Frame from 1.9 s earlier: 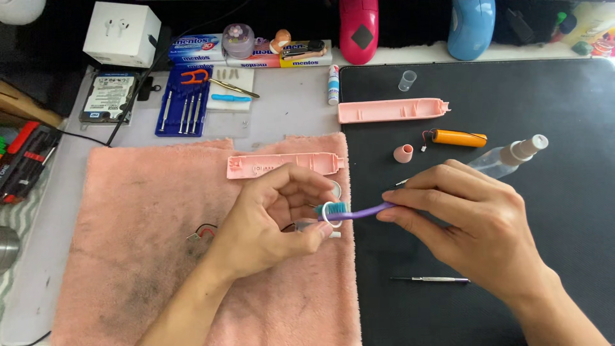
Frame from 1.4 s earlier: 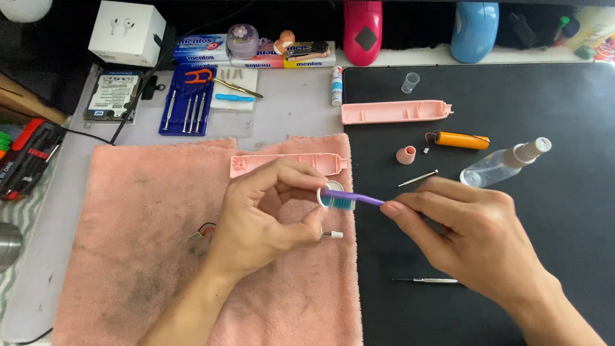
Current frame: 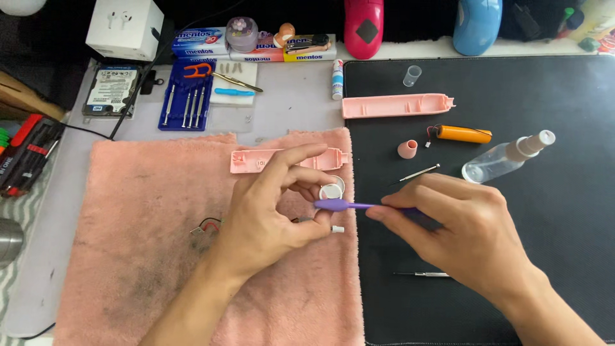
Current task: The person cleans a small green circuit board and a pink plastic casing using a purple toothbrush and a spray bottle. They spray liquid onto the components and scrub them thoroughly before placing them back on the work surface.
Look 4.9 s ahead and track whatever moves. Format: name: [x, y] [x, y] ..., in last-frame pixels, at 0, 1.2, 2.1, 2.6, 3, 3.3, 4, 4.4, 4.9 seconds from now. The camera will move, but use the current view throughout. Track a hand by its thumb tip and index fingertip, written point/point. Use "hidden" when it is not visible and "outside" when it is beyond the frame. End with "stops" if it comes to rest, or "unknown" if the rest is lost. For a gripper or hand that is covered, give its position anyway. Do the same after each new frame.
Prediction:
purple toothbrush: [386, 207] [431, 173] [410, 157] [419, 158] [394, 171] [406, 179] [388, 204] [381, 213] [398, 193]
white plastic ring: [320, 204] [333, 187] [326, 183] stops
small pink cone cap: [407, 149] [407, 149] [414, 149] [381, 175] [347, 207] [332, 198] [317, 194] [324, 203] [308, 181]
left hand: [330, 213]/[326, 151] [329, 204]/[333, 185] [327, 203]/[334, 166] [349, 219]/[332, 183] [360, 220]/[353, 198] [342, 212]/[344, 183] [331, 206]/[326, 183] [335, 211]/[333, 202] [329, 205]/[319, 168]
right hand: [372, 214]/[391, 207] [421, 173]/[443, 172] [408, 164]/[416, 141] [380, 179]/[387, 163] [362, 204]/[357, 194] [402, 178]/[398, 185] [388, 208]/[391, 209] [377, 216]/[379, 212] [397, 199]/[401, 194]

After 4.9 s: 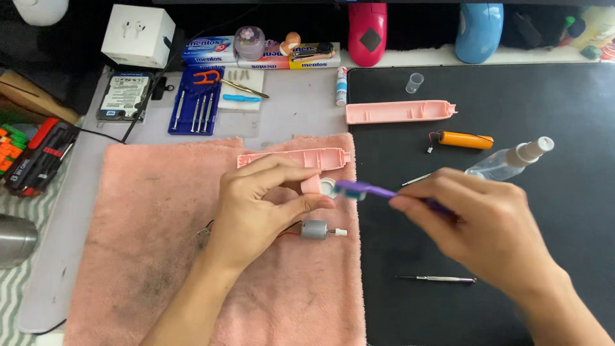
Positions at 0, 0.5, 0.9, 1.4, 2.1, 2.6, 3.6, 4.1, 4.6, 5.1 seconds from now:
purple toothbrush: [399, 197] [387, 206] [385, 207] [389, 201] [392, 196] [393, 194] [375, 201] [378, 202] [393, 172] [390, 174]
small pink cone cap: [311, 185] [329, 210] [331, 210] [331, 209] [330, 198] [321, 188] [314, 176] [329, 192] [306, 183] [324, 188]
left hand: [332, 208]/[323, 173] [347, 228]/[338, 197] [348, 231]/[343, 200] [348, 231]/[347, 198] [343, 216]/[349, 190] [329, 194]/[326, 176] [300, 165]/[322, 184] [320, 184]/[317, 202] [311, 196]/[320, 176] [328, 196]/[333, 179]
right hand: [398, 203]/[402, 199] [381, 211]/[387, 201] [375, 214]/[387, 205] [378, 203]/[390, 201] [384, 202]/[390, 198] [387, 195]/[394, 197] [373, 207]/[388, 206] [379, 202]/[385, 200] [391, 177]/[392, 165] [388, 178]/[389, 171]

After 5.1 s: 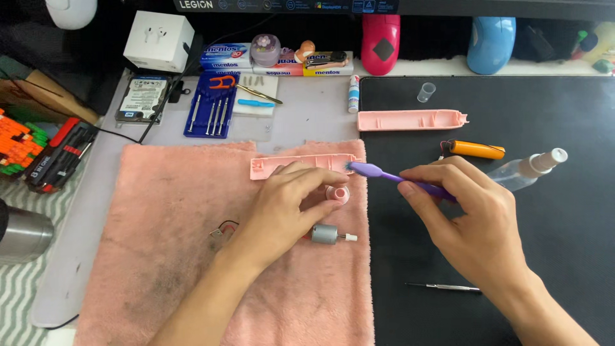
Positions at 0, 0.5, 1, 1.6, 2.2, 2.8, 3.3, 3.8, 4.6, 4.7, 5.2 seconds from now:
purple toothbrush: [406, 181] [413, 179] [415, 182] [421, 183] [410, 187] [392, 234] [458, 228] stops
green circuit board with wired motor: [238, 229] [238, 229] [291, 235] outside [176, 264] stops
pink casing half with button hole: [304, 165] [304, 165] [304, 165] [304, 165] [304, 165] [309, 167] [265, 195] [286, 199] [362, 227] [367, 240] [363, 279]
small round white button: hidden hidden hidden hidden hidden hidden [263, 232] [294, 239] hidden hidden hidden
left hand: [342, 201]/[348, 184] [325, 220]/[327, 202] [316, 250]/[323, 236] outside [193, 200]/[176, 211] [287, 188]/[294, 156] [257, 225]/[289, 221] [282, 241]/[298, 228] [298, 268]/[303, 254] [307, 299]/[297, 278] [297, 310]/[288, 317]
right hand: [403, 185]/[404, 178] [409, 187]/[411, 178] [417, 191]/[418, 181] [419, 195]/[421, 183] [407, 201]/[408, 190] [393, 243]/[383, 233] [386, 242]/[379, 220] [367, 257]/[362, 240] [371, 240]/[354, 201] [380, 254]/[373, 219] [375, 304]/[376, 253]

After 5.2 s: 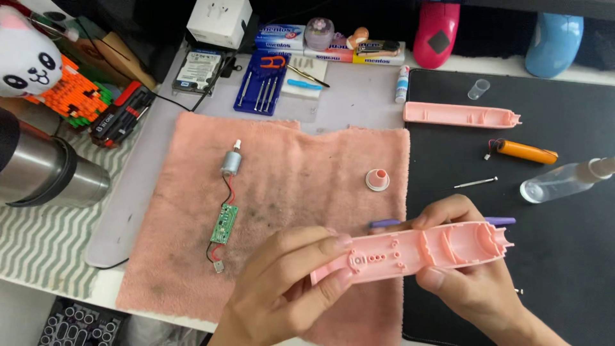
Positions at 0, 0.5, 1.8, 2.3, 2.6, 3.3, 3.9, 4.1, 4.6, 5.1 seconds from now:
pink casing half with button hole: [408, 253] [415, 235] [404, 225] [404, 230] [402, 229] [402, 230] [406, 232] [405, 232] [405, 230] [427, 208]
left hand: [349, 268]/[344, 270] [320, 256]/[341, 193] [341, 225]/[356, 208] [346, 232]/[355, 213] [347, 232]/[355, 216] [345, 236]/[355, 218] [350, 236]/[359, 220] [349, 236]/[359, 217] [348, 244]/[360, 219] [332, 211]/[338, 191]
right hand: [423, 275]/[422, 232] [413, 257]/[437, 224] [398, 242]/[414, 209] [399, 246]/[418, 214] [394, 243]/[412, 217] [393, 246]/[412, 220] [396, 246]/[415, 222] [396, 246]/[414, 222] [399, 242]/[417, 220] [434, 223]/[438, 198]

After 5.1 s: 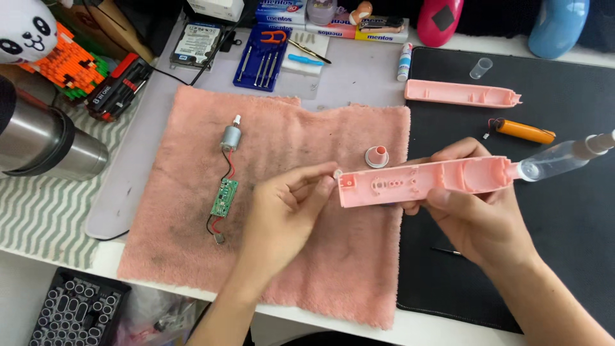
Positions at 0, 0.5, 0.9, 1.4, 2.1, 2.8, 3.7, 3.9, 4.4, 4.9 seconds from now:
pink casing half with button hole: [427, 182] [421, 191] [342, 177] [300, 167] [315, 195] [332, 210] [318, 207] [326, 210] [325, 209] [333, 217]
small round white button: [338, 174] [382, 173] stops
clear spray bottle: [563, 157] [563, 157] [563, 157] [563, 157] [563, 157] [389, 196] [438, 266] [434, 245] [400, 258] [409, 233]
left hand: [333, 185]/[340, 166] [315, 167]/[352, 162] [311, 186]/[336, 173] [282, 166]/[304, 162] [289, 147]/[331, 165] [317, 167]/[362, 172] [298, 159]/[340, 150] [307, 163]/[352, 156] [307, 164]/[351, 158] [317, 168]/[361, 162]
right hand: [434, 196]/[438, 172] [424, 187]/[432, 163] [403, 188]/[398, 154] [410, 171]/[412, 167] [535, 173]/outside [356, 215]/[369, 144] [407, 277]/[417, 218] [400, 258]/[413, 202] [375, 264]/[380, 221] [383, 234]/[394, 196]

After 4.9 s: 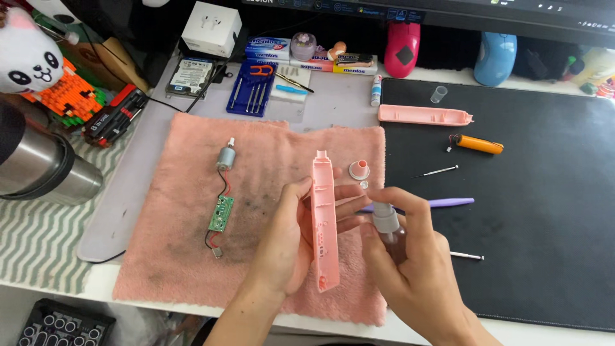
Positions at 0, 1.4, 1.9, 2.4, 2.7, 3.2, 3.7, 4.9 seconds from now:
purple toothbrush: [429, 203] [429, 203] [429, 203] [404, 208] [379, 186] [349, 212] [360, 206] [377, 191]
pink casing half with button hole: [325, 222] [295, 222] [301, 226] [311, 226] [306, 227] [296, 228] [298, 225] [304, 232]
clear spray bottle: [391, 234] [443, 265] [544, 170] [526, 172] stops
left hand: [309, 178]/[346, 173] [282, 165]/[306, 160] [292, 174]/[312, 164] [305, 172]/[326, 164] [306, 172]/[327, 168] [302, 178]/[330, 166] [288, 170]/[328, 165] [291, 171]/[348, 158]
right hand: [369, 233]/[376, 200] [415, 266]/[413, 242] [526, 174]/[550, 152] [403, 222]/[397, 202] [376, 187]/[378, 184] [341, 214]/[342, 215] [349, 204]/[346, 196] [372, 184]/[372, 184]

